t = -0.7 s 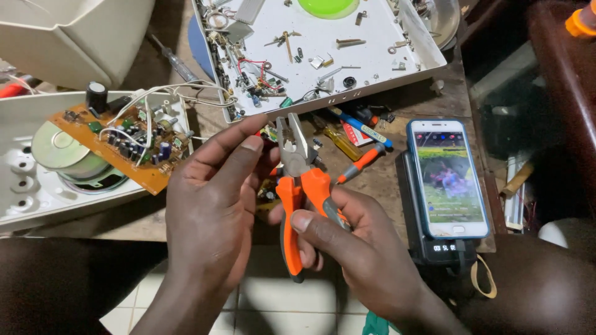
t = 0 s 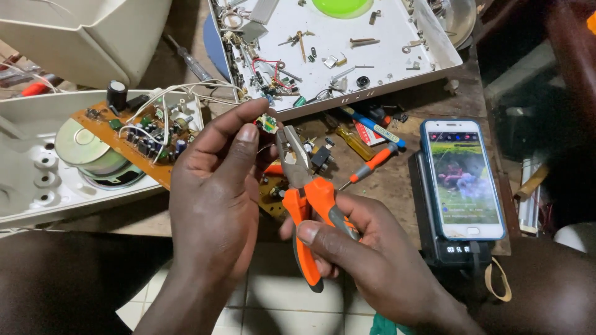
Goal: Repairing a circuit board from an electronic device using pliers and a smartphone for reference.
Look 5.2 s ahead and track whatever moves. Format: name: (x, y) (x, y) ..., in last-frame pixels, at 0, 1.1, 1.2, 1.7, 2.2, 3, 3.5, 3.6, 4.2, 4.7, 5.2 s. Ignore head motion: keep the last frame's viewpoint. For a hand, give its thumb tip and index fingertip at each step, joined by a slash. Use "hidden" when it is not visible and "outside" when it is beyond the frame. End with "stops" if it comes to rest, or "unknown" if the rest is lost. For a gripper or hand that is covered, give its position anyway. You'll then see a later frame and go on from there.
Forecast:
orange-handled pliers: (307, 195) (314, 196) (315, 197) (315, 194) (318, 194) (325, 190) (325, 191) (325, 191) (319, 196) (324, 180) (298, 166)
small green and red electronic component: (267, 124) (271, 130) (266, 131) (270, 137) (262, 130) (268, 132) (277, 130) (279, 130) (272, 132) (257, 125) (275, 136)
left hand: (251, 129)/(260, 105) (254, 132)/(273, 114) (251, 132)/(269, 113) (276, 141)/(274, 120) (267, 133)/(268, 119) (261, 137)/(263, 113) (262, 134)/(270, 111) (268, 135)/(271, 111) (260, 131)/(266, 117) (256, 134)/(253, 112) (272, 142)/(276, 125)
right hand: (301, 226)/(283, 234) (299, 224)/(288, 204) (302, 217)/(291, 208) (305, 211)/(323, 225) (315, 215)/(328, 212) (311, 215)/(292, 207) (311, 219)/(299, 216) (311, 220)/(302, 215) (305, 221)/(296, 222) (325, 209)/(324, 197) (306, 190)/(301, 165)

